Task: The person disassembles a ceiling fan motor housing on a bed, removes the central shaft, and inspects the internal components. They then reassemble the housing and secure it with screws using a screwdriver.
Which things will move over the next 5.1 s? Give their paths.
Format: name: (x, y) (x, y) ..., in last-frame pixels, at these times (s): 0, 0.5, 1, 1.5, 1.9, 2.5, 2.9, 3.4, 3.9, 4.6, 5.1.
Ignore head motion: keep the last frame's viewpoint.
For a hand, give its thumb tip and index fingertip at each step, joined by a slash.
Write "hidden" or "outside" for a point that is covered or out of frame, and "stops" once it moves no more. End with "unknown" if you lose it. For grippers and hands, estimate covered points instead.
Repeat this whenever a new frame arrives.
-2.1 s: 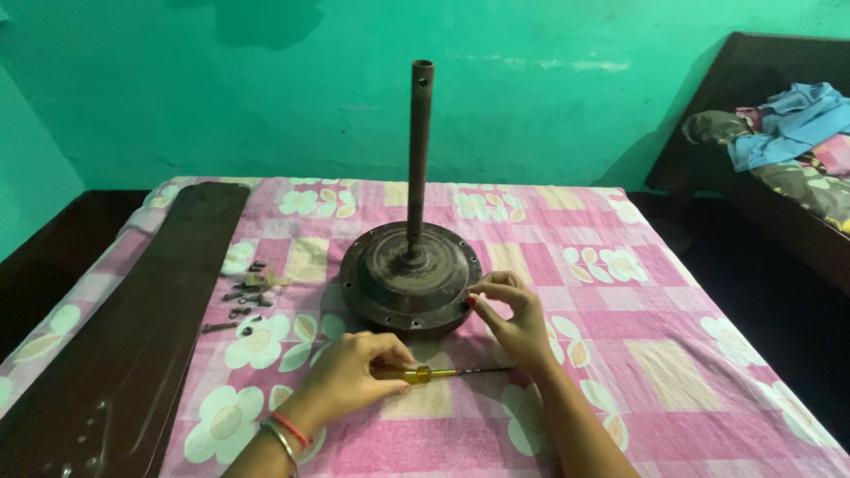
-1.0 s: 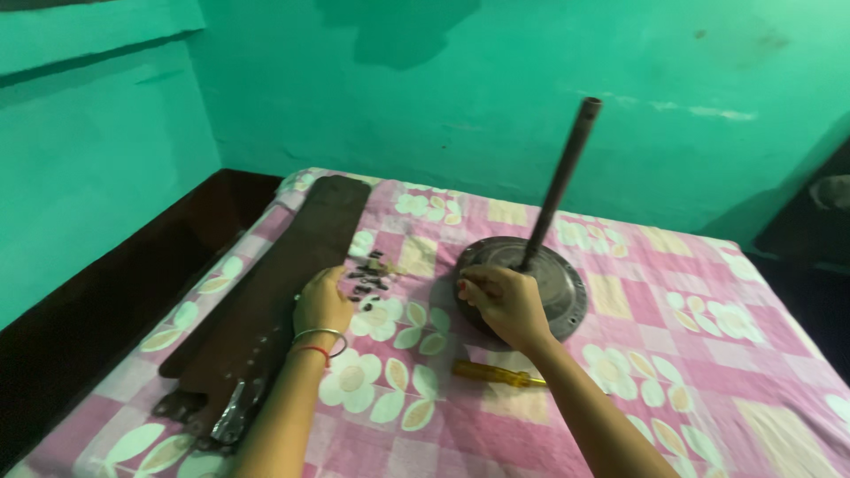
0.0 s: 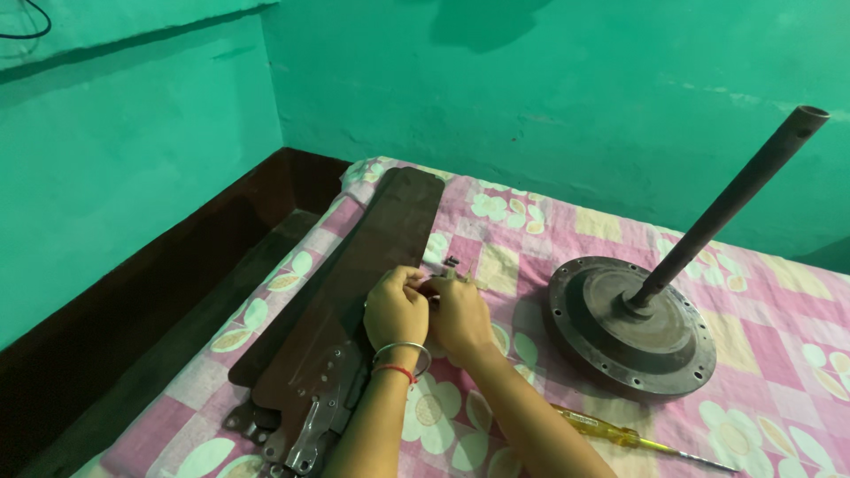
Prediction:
left hand: (406, 288)/(419, 275) (417, 292)/(427, 277) (460, 305)/(475, 295) (609, 383)/(556, 272) (618, 390)/(552, 277) (634, 392)/(547, 294) (614, 388)/(559, 270) (636, 386)/(555, 288) (613, 386)/(555, 260) (614, 389)/(551, 269) (626, 384)/(570, 268)
right hand: (427, 302)/(418, 285) (454, 313)/(450, 296) (697, 338)/(724, 314) (644, 395)/(712, 326) (650, 398)/(720, 322) stops

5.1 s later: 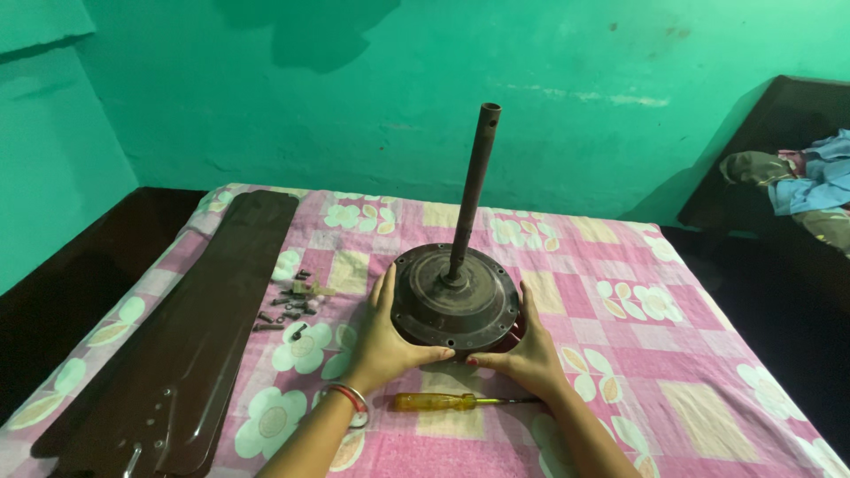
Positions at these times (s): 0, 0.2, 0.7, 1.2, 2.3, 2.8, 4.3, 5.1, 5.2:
round motor housing bowl with silver ring: (458, 355) (456, 350) (451, 356) (454, 352) (432, 344) (428, 344) (434, 356) (405, 336) (399, 333)
left hand: (448, 354)/(388, 262) (465, 355)/(388, 277) (435, 355)/(381, 254) (464, 356)/(399, 278) (443, 349)/(387, 262) (452, 354)/(385, 258) (445, 359)/(380, 263) (439, 357)/(372, 262) (438, 356)/(371, 261)
right hand: (471, 360)/(525, 281) (468, 359)/(522, 282) (469, 360)/(527, 281) (470, 360)/(525, 281) (494, 211)/(465, 249) (496, 215)/(466, 253) (514, 218)/(477, 262) (547, 219)/(494, 255) (544, 215)/(492, 254)

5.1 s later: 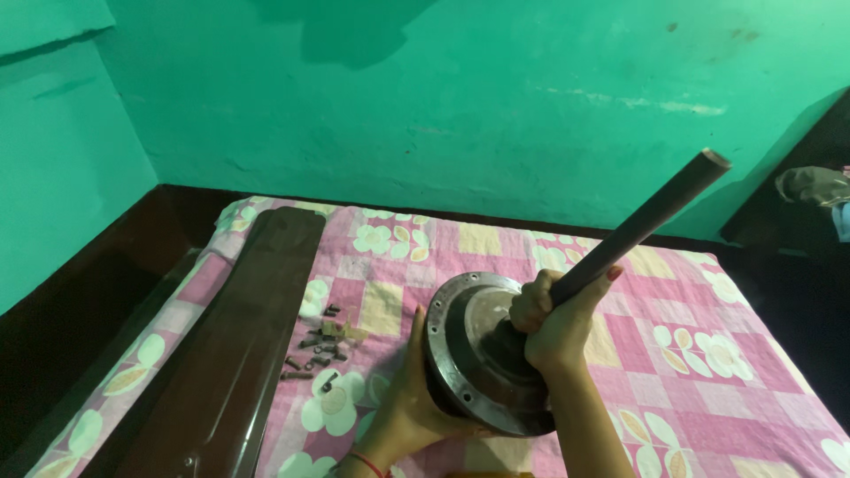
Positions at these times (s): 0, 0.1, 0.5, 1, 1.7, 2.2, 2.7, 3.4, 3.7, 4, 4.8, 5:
fan motor cover with stator and shaft: (501, 349) (497, 350) (514, 362) (577, 380) (625, 411) (625, 387) (640, 405) (647, 401) (654, 393) (658, 390) (669, 350) (669, 347)
round motor housing bowl with silver ring: (445, 390) (438, 388) (443, 375) (489, 368) stops
left hand: (488, 429)/(410, 307) (487, 429)/(409, 306) (486, 431)/(430, 308) (486, 437)/(430, 314) (478, 444)/(424, 318) (485, 424)/(434, 317) (649, 303)/(638, 327) (648, 293)/(600, 330) (643, 281)/(614, 322) (646, 287)/(624, 316) (651, 272)/(628, 286) (648, 269)/(629, 287)
right hand: (624, 275)/(554, 309) (622, 273)/(552, 309) (666, 279)/(587, 310) (738, 296)/(655, 320) (766, 376)/(706, 383) (740, 351)/(695, 358) (736, 362)/(648, 359) (724, 420)/(636, 388) (745, 451)/(659, 393) (732, 430)/(665, 387) (748, 347)/(711, 340) (749, 355)/(719, 343)

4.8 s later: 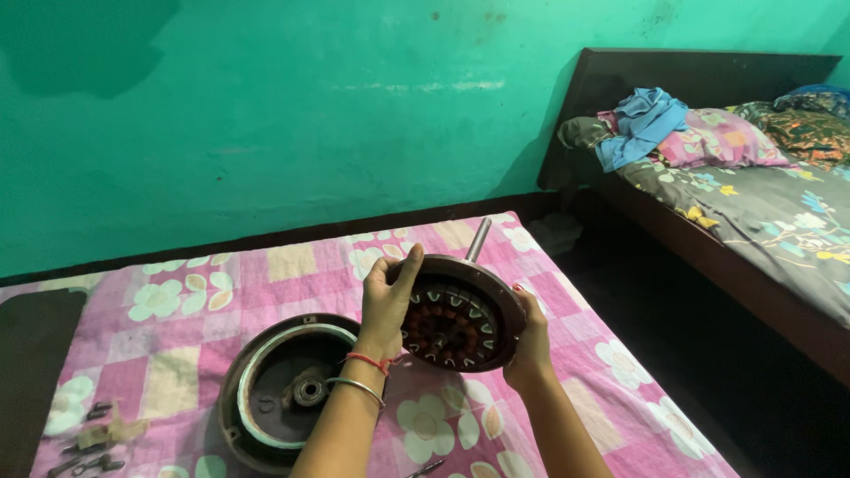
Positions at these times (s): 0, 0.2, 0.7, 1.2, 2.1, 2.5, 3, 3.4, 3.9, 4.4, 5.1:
fan motor cover with stator and shaft: (456, 316) (456, 313) (458, 308) (465, 305) stops
left hand: (419, 251)/(415, 267) (419, 249)/(418, 267) (418, 245)/(421, 264) (410, 245)/(416, 258) (391, 250)/(405, 256) (400, 257)/(399, 254) (325, 298)/(321, 290) (291, 349)/(271, 333) (244, 382)/(232, 360) (235, 392)/(233, 369) (227, 384)/(231, 369)
right hand: (522, 288)/(499, 291) (524, 295)/(504, 291) (541, 304)/(504, 284) (549, 312)/(507, 300) (566, 319)/(509, 290) (564, 326)/(506, 290) (548, 337)/(538, 310) (461, 305)/(526, 278) (330, 367)/(365, 314) (378, 349)/(383, 327) (377, 355)/(384, 335)

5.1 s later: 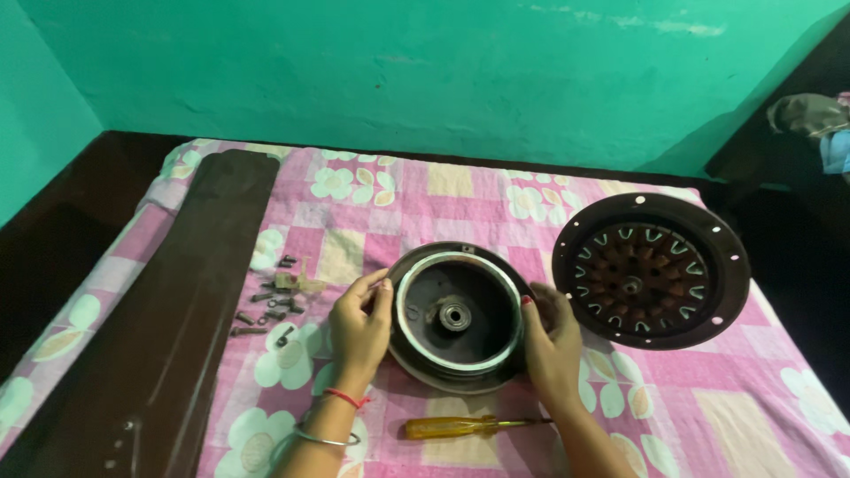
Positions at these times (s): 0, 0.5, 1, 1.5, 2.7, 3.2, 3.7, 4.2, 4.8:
right hand: (527, 304)/(534, 286) (417, 323)/(436, 284) (454, 279)/(454, 260) (521, 333)/(523, 324) (424, 357)/(453, 317) (423, 341)/(448, 315) (428, 331)/(449, 318) (491, 337)/(503, 335) (481, 452)/(465, 413)

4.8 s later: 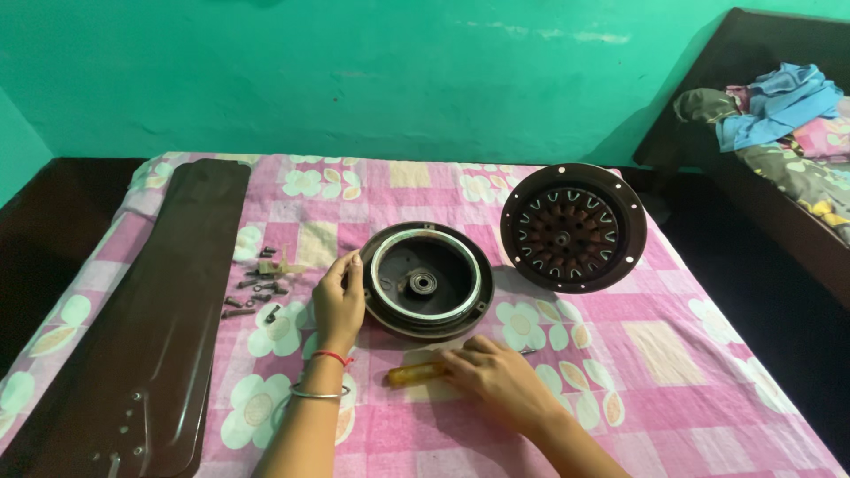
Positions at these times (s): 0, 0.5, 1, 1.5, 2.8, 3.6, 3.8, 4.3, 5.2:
yellow-handled screwdriver: (449, 368) (541, 226) (450, 227) (444, 235) (475, 224) (466, 236) (473, 240) (482, 240) (484, 234)
right hand: (455, 382)/(439, 352) (525, 244)/(552, 207) (448, 235)/(470, 169) (438, 247)/(453, 193) (462, 231)/(499, 181) (458, 237)/(490, 185) (463, 236)/(503, 190) (465, 241)/(514, 199) (467, 229)/(519, 189)

